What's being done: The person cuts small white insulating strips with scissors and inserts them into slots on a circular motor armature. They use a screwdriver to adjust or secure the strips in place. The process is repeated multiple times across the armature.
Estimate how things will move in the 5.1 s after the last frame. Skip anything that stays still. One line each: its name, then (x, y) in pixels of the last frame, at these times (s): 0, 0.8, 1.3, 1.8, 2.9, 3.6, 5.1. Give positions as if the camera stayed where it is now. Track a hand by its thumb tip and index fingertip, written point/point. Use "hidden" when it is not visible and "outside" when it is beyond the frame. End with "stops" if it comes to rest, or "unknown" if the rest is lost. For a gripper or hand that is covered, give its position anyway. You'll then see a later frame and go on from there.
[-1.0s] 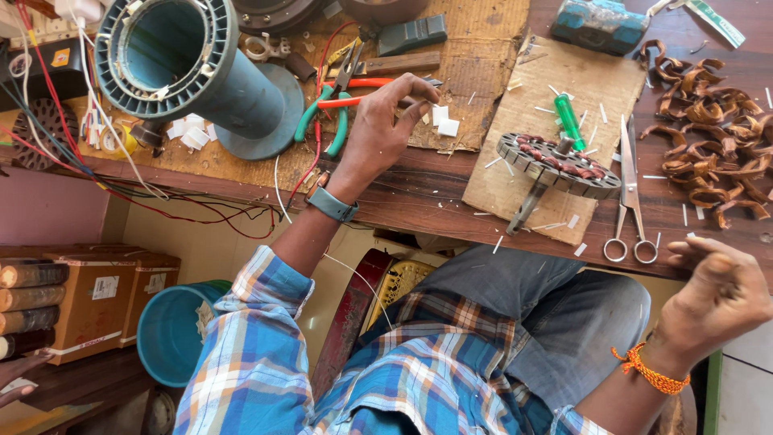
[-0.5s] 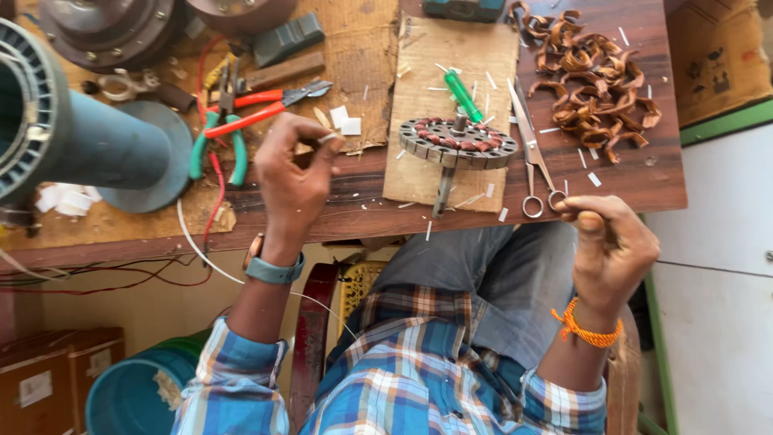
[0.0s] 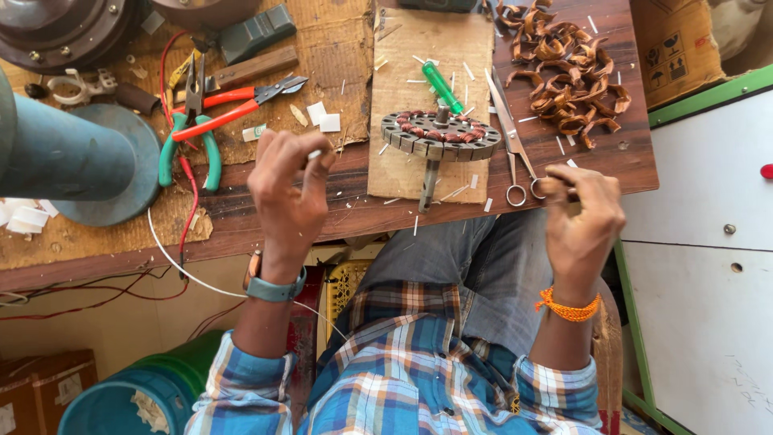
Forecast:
steel scissors: (512, 141) (575, 235) (491, 268) (491, 265) (560, 262) (561, 300) (475, 294)
small white insulating paper piece: (314, 155) (468, 224) (488, 227) (481, 225) (483, 272) hidden (457, 247)
left hand: (328, 150)/(325, 145) (460, 224)/(468, 206) (486, 220)/(487, 218) (480, 215)/(479, 219) (480, 278)/(489, 260) (476, 276)/(489, 260) (458, 232)/(453, 232)
right hand: (538, 175)/(556, 171) (526, 276)/(536, 235) (480, 346)/(455, 295) (476, 342)/(464, 299) (491, 280)/(497, 263) (485, 280)/(498, 259) (474, 366)/(461, 327)

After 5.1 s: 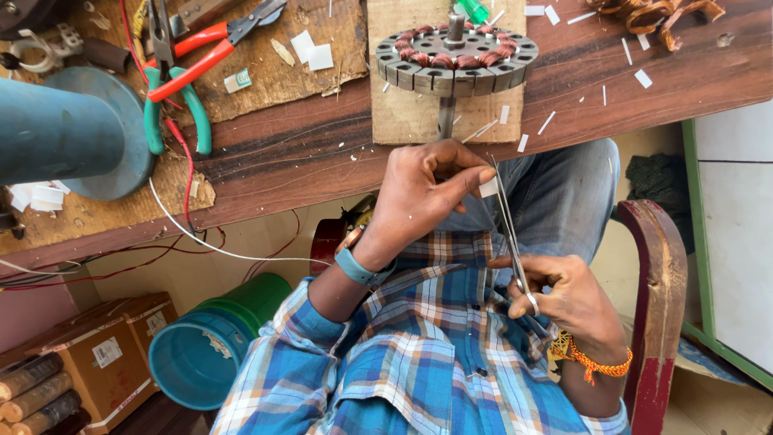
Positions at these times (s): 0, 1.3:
small white insulating paper piece: (488, 187) (504, 173)
right hand: (509, 312)/(496, 270) (482, 307)/(482, 261)

